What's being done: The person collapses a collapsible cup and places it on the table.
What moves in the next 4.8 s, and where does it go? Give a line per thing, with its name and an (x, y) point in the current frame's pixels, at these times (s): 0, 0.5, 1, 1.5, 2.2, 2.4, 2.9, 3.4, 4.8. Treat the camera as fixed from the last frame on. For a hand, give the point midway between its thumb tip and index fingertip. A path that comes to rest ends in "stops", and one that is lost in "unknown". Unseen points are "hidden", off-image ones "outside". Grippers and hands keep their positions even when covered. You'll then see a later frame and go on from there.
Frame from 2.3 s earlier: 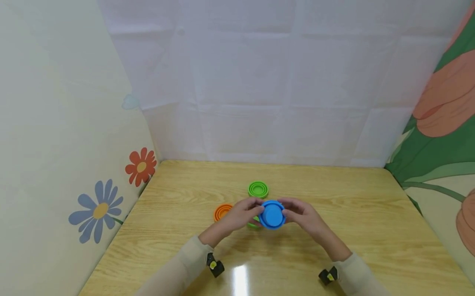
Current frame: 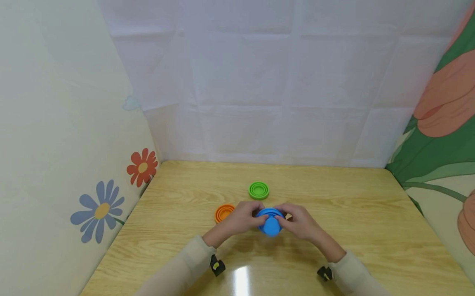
blue collapsible cup: (271, 222) (270, 218) (270, 217) (269, 208) (269, 210) stops
left hand: (252, 216) (253, 213) (252, 207) (249, 199) (248, 202) stops
right hand: (257, 214) (257, 208) (258, 206) (260, 200) stops

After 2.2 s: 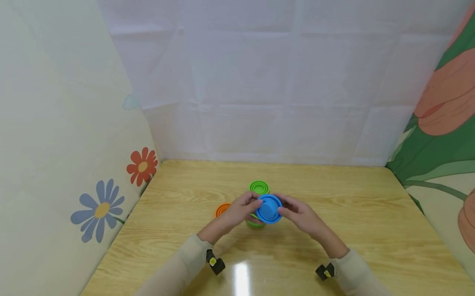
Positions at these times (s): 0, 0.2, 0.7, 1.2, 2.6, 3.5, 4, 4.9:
blue collapsible cup: (269, 209) (269, 208) (270, 210) (270, 213) (271, 211) (274, 213) (277, 206) (286, 212)
left hand: (248, 201) (248, 200) (248, 201) (249, 205) (249, 202) (251, 205) (254, 203) (264, 215)
right hand: (259, 200) (260, 201) (260, 201) (259, 202) (261, 199) (264, 201) (270, 200) (272, 202)

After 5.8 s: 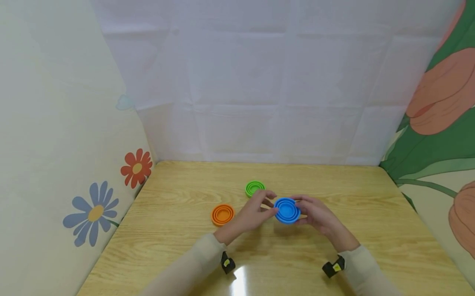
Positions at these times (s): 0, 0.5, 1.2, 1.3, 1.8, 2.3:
left hand: (262, 201) (266, 197) (271, 201) (271, 201) (272, 199) (269, 193)
right hand: (275, 200) (280, 198) (284, 198) stops

